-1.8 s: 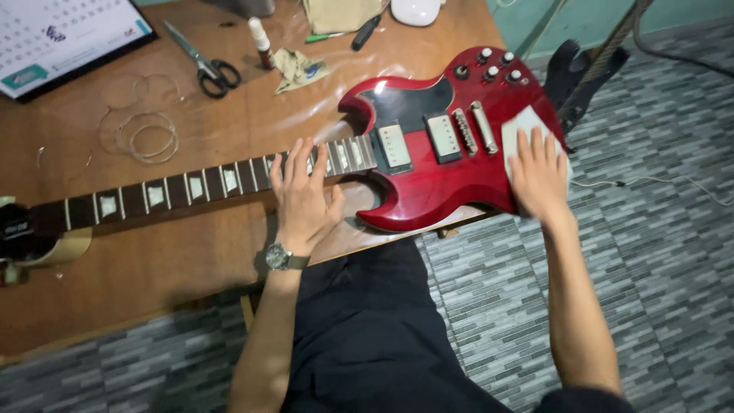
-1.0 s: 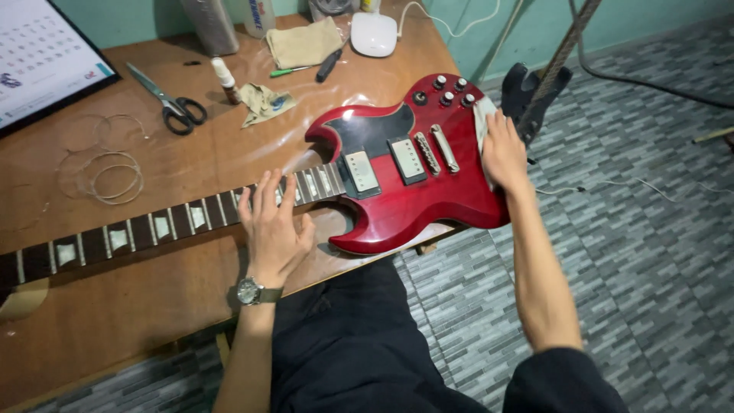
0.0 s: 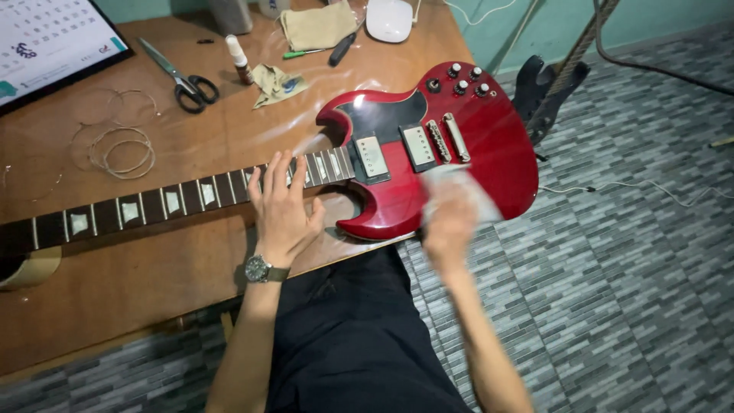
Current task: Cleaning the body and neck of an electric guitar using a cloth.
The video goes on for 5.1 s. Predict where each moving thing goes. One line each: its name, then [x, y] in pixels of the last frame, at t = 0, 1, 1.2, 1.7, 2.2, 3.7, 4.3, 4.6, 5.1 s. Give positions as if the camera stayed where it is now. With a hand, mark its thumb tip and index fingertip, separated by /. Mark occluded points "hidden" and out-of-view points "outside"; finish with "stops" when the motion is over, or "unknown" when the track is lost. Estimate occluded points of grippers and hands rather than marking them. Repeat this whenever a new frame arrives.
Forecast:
white cleaning cloth: [461, 192] [376, 215] [423, 199] [366, 208] [522, 163] [374, 95] [352, 111] [348, 112] [323, 101]
right hand: [432, 209]/[443, 184] [333, 242]/[333, 214] [423, 220]/[433, 189] [350, 234]/[346, 206] [519, 172]/[542, 163] [363, 92]/[358, 86] [362, 119]/[352, 115] [343, 129]/[335, 128] [331, 102]/[328, 101]

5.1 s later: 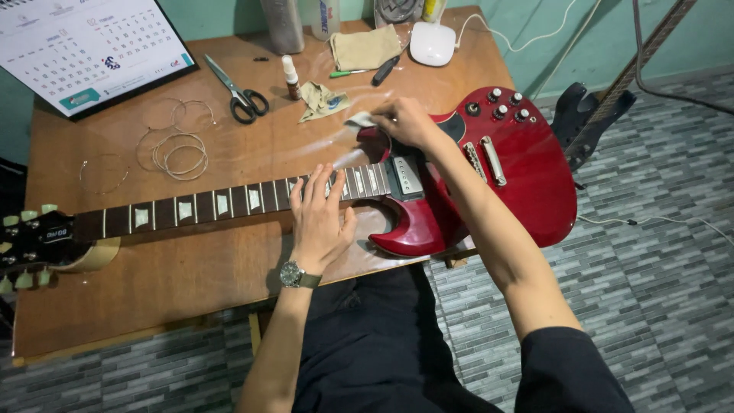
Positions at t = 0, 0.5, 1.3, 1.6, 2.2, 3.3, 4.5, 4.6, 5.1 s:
white cleaning cloth: [365, 119] [440, 111] [537, 127] [543, 139] [543, 142] [519, 148] [535, 144] [541, 136] [545, 145]
right hand: [372, 121]/[369, 119] [462, 104]/[455, 113] [554, 134]/[542, 127] [543, 147]/[538, 141] [552, 143]/[544, 137] [497, 109]/[509, 110] [527, 163]/[527, 148] [535, 148]/[533, 143] [548, 156]/[540, 150]

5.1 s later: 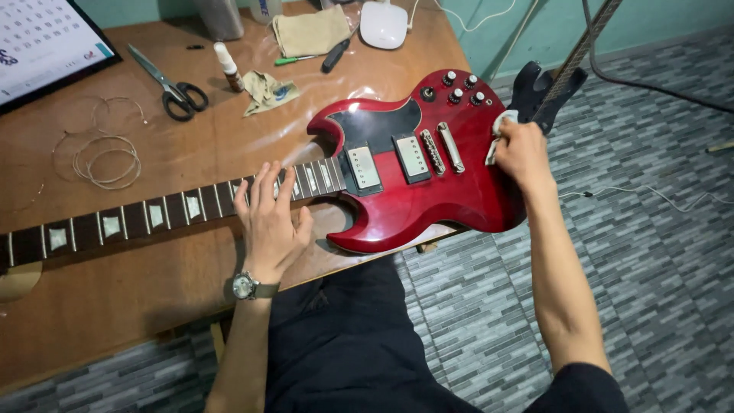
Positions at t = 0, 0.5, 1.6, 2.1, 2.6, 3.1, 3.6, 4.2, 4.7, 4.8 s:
white cleaning cloth: [501, 128] [483, 101] [443, 135] [496, 120] [489, 111] [501, 139] [508, 179] [519, 159] [511, 185] [510, 183]
right hand: [504, 139]/[497, 133] [477, 103]/[479, 99] [444, 139]/[441, 131] [500, 130]/[499, 128] [500, 102]/[497, 94] [512, 124]/[508, 112] [519, 172]/[525, 150] [523, 165]/[519, 143] [517, 183]/[529, 163] [518, 179]/[533, 157]

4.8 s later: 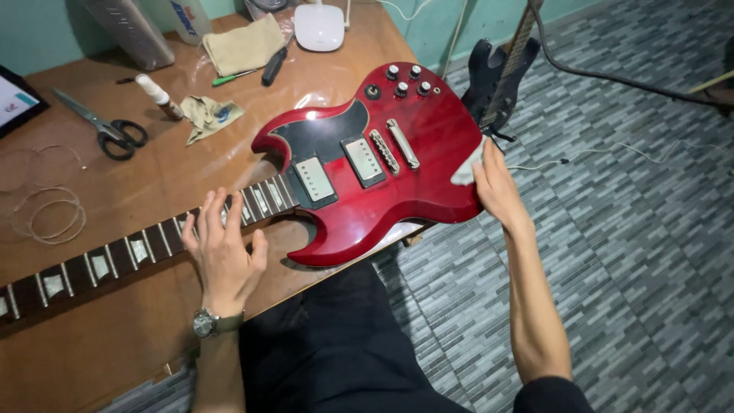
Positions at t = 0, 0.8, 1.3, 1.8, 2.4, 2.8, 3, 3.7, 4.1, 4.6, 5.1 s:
white cleaning cloth: [468, 169] [455, 189] [322, 222] [366, 182] [413, 189] [345, 185] [337, 188] [390, 199] [463, 194] [310, 223] [477, 192]
left hand: [259, 233]/[240, 195] [260, 233]/[239, 195] [258, 231]/[237, 195] [257, 229]/[237, 193] [255, 230]/[235, 195] [254, 229]/[236, 194] [257, 228]/[236, 193] [260, 232]/[240, 195] [258, 229]/[240, 194] [255, 227]/[237, 192] [327, 260]/[324, 233]
right hand: [474, 164]/[486, 139] [437, 222]/[460, 197] [316, 282]/[312, 241] [362, 215]/[372, 186] [380, 227]/[401, 190] [347, 229]/[343, 198] [322, 241]/[326, 206] [356, 262]/[380, 211] [430, 227]/[460, 194] [293, 286]/[297, 240] [445, 223]/[475, 196]

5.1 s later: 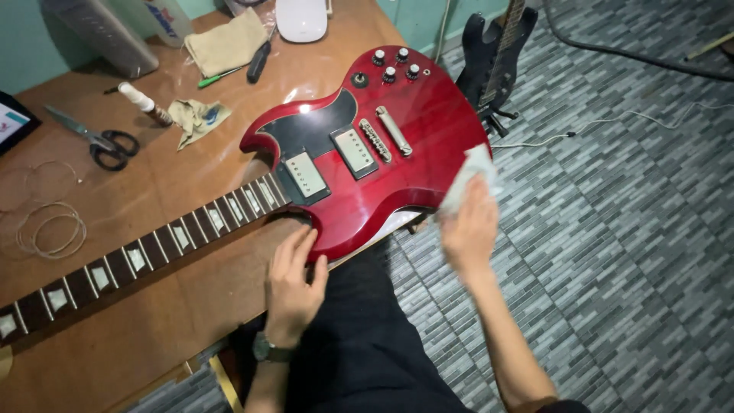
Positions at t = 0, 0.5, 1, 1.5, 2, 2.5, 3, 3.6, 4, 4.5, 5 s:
white cleaning cloth: [473, 177] [456, 118] [447, 97] [474, 133] [405, 187] [375, 192] [287, 231] [299, 225] [309, 256] [300, 262] [300, 266]
left hand: [324, 258]/[317, 231] [322, 255]/[315, 231] [324, 254]/[317, 230] [321, 256]/[313, 230] [325, 257]/[315, 230] [287, 257]/[289, 233] [261, 261]/[265, 243] [267, 261]/[266, 241] [308, 247]/[306, 228] [305, 266]/[293, 239] [306, 266]/[296, 243]
right hand: [442, 211]/[471, 181] [438, 142]/[448, 114] [444, 102]/[454, 76] [473, 142]/[481, 115] [384, 231]/[394, 192] [359, 249]/[367, 203] [282, 271]/[274, 259] [303, 262]/[297, 235] [323, 268]/[322, 231] [363, 253]/[357, 246] [358, 262]/[351, 256]

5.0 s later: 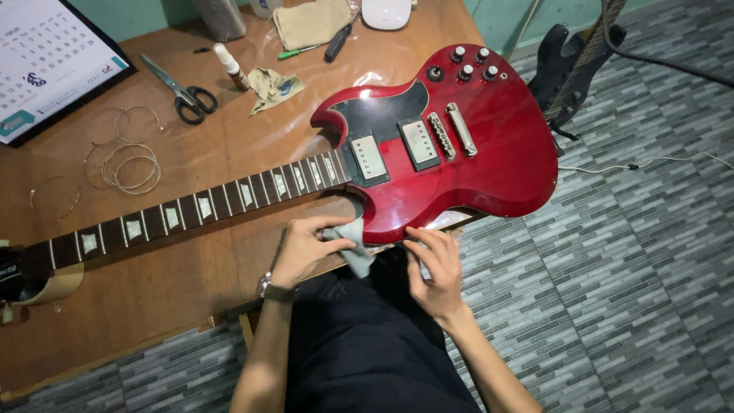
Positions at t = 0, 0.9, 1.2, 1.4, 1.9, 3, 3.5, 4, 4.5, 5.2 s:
white cleaning cloth: [351, 243] [516, 161] [456, 178] [473, 173] [375, 191] [481, 171] [447, 174] [461, 132] [467, 102] [428, 107]
left hand: [357, 245]/[350, 221] [343, 246]/[350, 228] [343, 247]/[349, 231] [340, 248]/[346, 232] [331, 242]/[339, 227] [336, 245]/[345, 230] [325, 248]/[335, 235] stops
right hand: [409, 250]/[404, 243] [486, 198]/[524, 174] [387, 241]/[418, 184] [416, 235]/[452, 184] [336, 290]/[353, 220] [415, 233]/[448, 187] [431, 218]/[443, 188] [456, 131]/[462, 127] [439, 125]/[431, 109] [431, 115]/[428, 112]

